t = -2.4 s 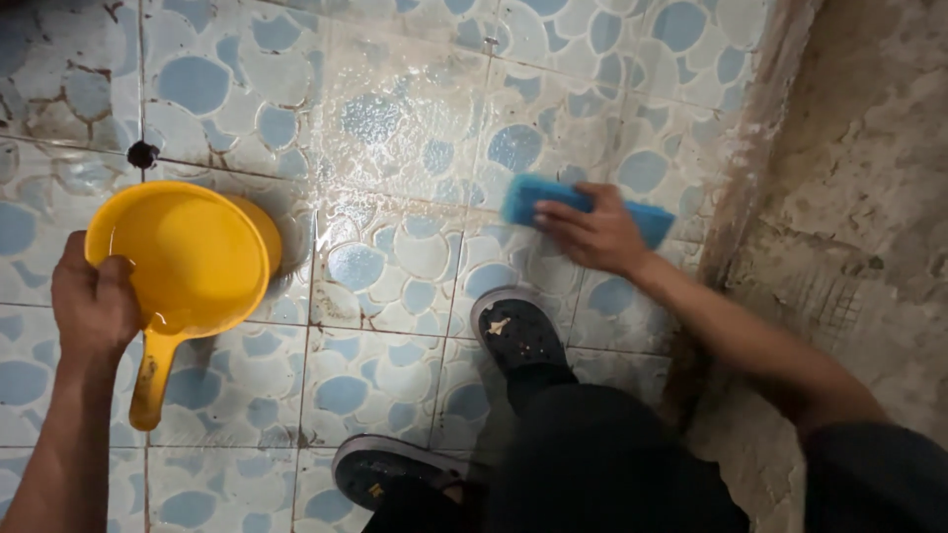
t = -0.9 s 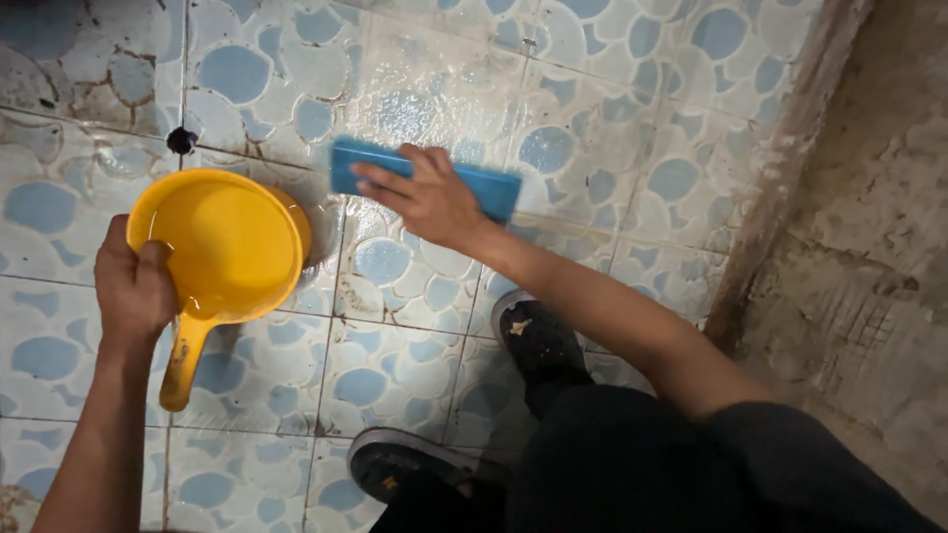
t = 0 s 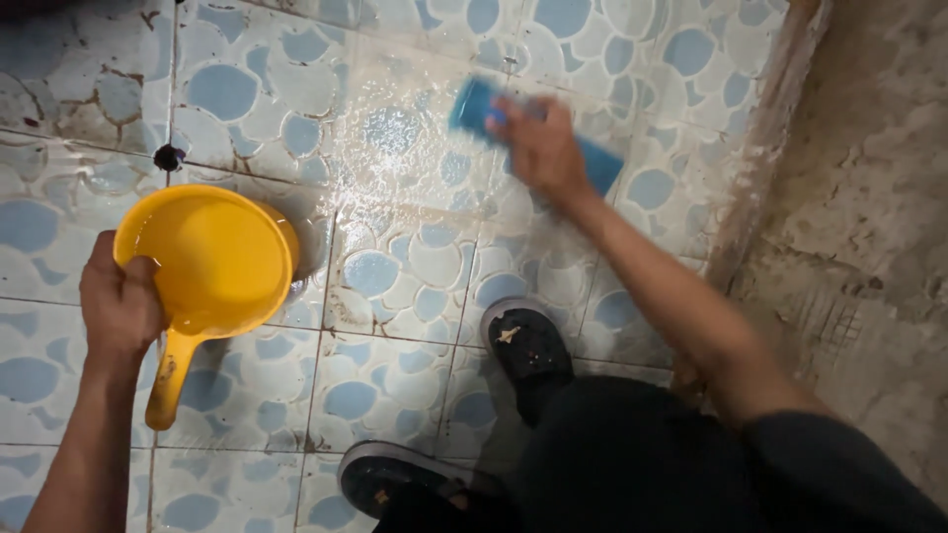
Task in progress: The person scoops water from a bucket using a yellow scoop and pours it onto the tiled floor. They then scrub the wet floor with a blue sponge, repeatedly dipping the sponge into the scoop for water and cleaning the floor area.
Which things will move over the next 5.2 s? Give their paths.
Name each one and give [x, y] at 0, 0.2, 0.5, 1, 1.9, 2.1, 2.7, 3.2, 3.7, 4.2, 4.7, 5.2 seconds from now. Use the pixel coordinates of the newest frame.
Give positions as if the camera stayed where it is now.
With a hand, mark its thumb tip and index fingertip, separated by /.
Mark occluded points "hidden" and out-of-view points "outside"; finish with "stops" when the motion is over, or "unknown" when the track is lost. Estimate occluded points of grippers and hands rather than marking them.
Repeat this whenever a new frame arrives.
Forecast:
yellow plastic water scoop: [204, 265] [208, 265] [203, 262] [202, 266] [191, 259] [190, 258] [181, 266] [173, 276] [156, 284] [155, 251] [165, 248] [200, 273]
blue scrubbing sponge brush: [536, 138] [546, 215] [656, 142] [489, 92] [494, 182] [520, 150] [395, 172] [382, 68] [328, 104] outside [271, 82] [376, 115]
left hand: [139, 262]/[144, 254] [139, 262]/[144, 254] [137, 263]/[142, 255] [137, 267]/[139, 261] [119, 257]/[126, 247] [115, 253]/[125, 247] [108, 260]/[116, 242] [92, 273]/[102, 245] [75, 273]/[84, 230] [68, 242]/[89, 208] [90, 235]/[88, 198] [137, 287]/[143, 271]
right hand: [512, 139]/[494, 111] [534, 208]/[506, 202] [647, 130]/[625, 116] [451, 71]/[441, 65] [486, 182]/[446, 179] [507, 144]/[471, 131] [372, 172]/[340, 168] [334, 71]/[324, 38] [288, 125]/[261, 101] outside [233, 107]/[207, 81] [333, 118]/[317, 90]

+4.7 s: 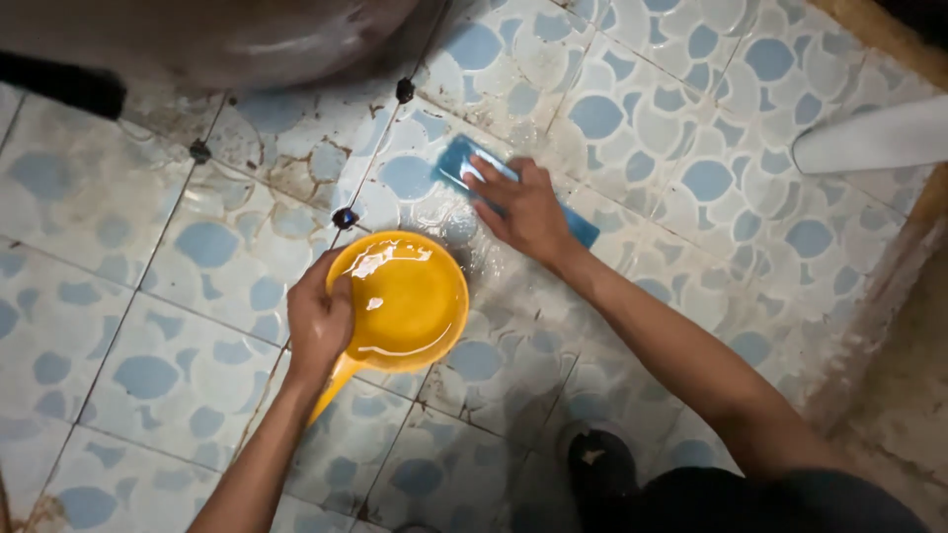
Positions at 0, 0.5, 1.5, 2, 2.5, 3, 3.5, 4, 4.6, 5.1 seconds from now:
yellow plastic water scoop: [396, 302] [405, 328] [389, 389] [390, 385] [391, 372] [388, 365] [419, 353] [422, 348] [431, 359] [460, 344]
blue scrubbing sponge brush: [517, 194] [580, 237] [623, 284] [588, 353] [669, 289] [642, 365] [712, 291] [779, 339] [733, 307] [750, 241]
left hand: [346, 276]/[356, 247] [368, 331]/[354, 311] [354, 418]/[345, 409] [356, 413]/[346, 407] [356, 397]/[346, 403] [356, 391]/[342, 404] [389, 378]/[373, 399] [391, 375]/[372, 403] [398, 377]/[382, 404] [427, 363]/[408, 370]
right hand: [479, 202]/[467, 179] [543, 229]/[541, 206] [587, 276]/[585, 257] [555, 358]/[543, 344] [632, 283]/[631, 267] [605, 363]/[602, 351] [681, 275]/[690, 258] [753, 317]/[763, 299] [701, 291]/[712, 273] [725, 221]/[735, 197]

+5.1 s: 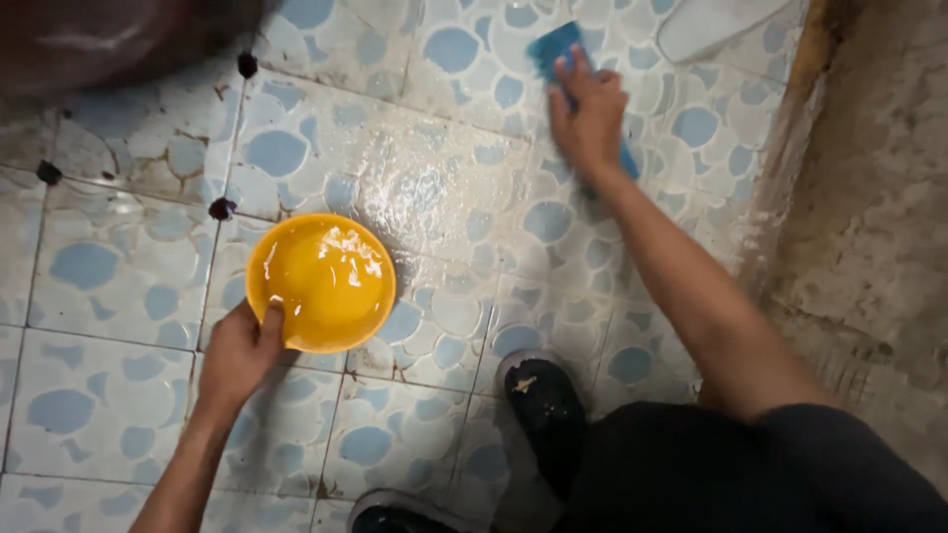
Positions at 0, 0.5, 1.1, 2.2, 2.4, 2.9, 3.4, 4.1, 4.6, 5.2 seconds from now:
yellow plastic water scoop: [320, 283] [309, 271] [330, 241] [315, 239] [320, 237] [319, 251] [316, 252] [325, 248] [298, 248] [291, 257]
blue scrubbing sponge brush: [585, 104] [524, 179] [621, 157] [621, 158] [611, 112] [621, 205] [685, 189] [735, 247] [746, 261] [728, 243]
left hand: [277, 305]/[273, 321] [258, 287]/[260, 308] [282, 241]/[276, 262] [274, 255]/[268, 277] [279, 254]/[273, 276] [278, 263]/[271, 287] [284, 271]/[275, 294] [295, 274]/[290, 301] [272, 273]/[264, 305] [268, 276]/[263, 309]
right hand: [554, 89]/[556, 60] [489, 183]/[484, 161] [589, 156]/[591, 135] [588, 144]/[590, 121] [580, 98]/[583, 72] [587, 198]/[586, 177] [660, 173]/[670, 149] [723, 221]/[740, 200] [731, 238]/[746, 218] [722, 222]/[739, 198]

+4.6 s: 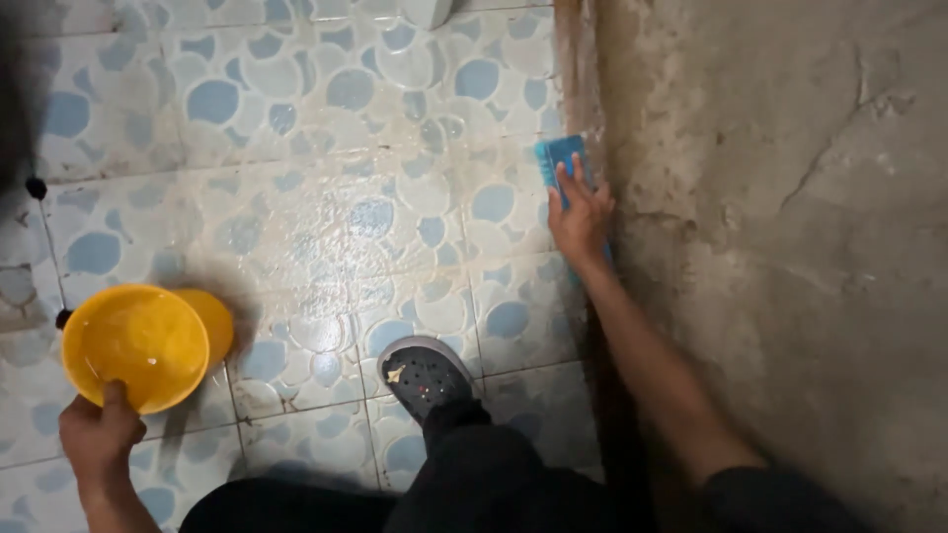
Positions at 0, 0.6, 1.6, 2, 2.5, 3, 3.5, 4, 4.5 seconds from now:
blue scrubbing sponge brush: [575, 203] [555, 191] [537, 194] [537, 194] [549, 193] [536, 248] [503, 186] [548, 220] [521, 202]
right hand: [552, 185]/[558, 160] [543, 171]/[544, 144] [521, 175]/[525, 148] [516, 184]/[517, 158] [526, 174]/[529, 147] [516, 234]/[510, 214] [474, 179]/[472, 152] [526, 205]/[527, 181] [502, 180]/[503, 155]

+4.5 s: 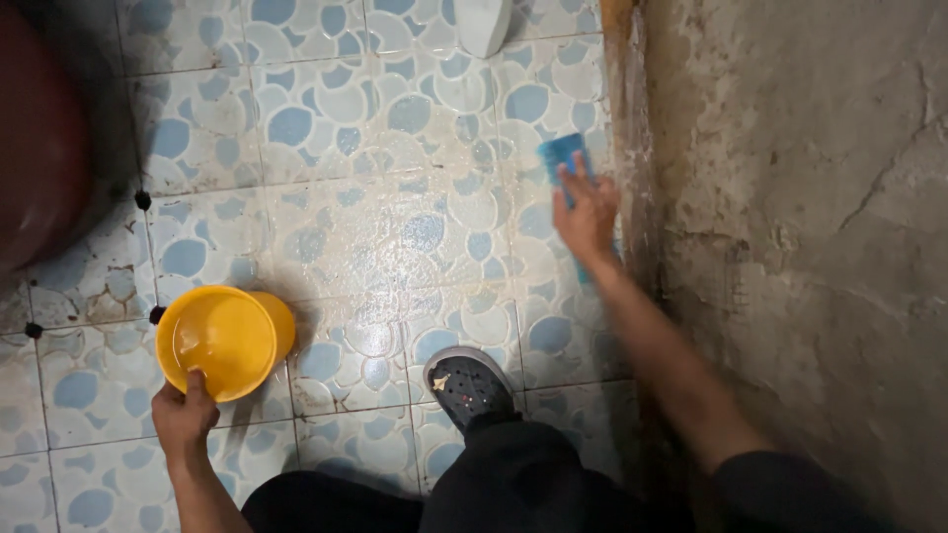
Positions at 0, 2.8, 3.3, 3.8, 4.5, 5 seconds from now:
blue scrubbing sponge brush: [578, 206] [575, 85] [587, 94] [574, 86] [590, 133] [495, 188]
left hand: [194, 369]/[206, 390] [189, 367]/[204, 384] [191, 360]/[202, 390] [192, 364]/[203, 383] [192, 356]/[197, 366] [194, 360]/[202, 375]
right hand: [559, 184]/[561, 158] [553, 67]/[552, 33] [565, 91]/[561, 62] [554, 79]/[552, 48] [572, 115]/[572, 95] [466, 183]/[458, 162]

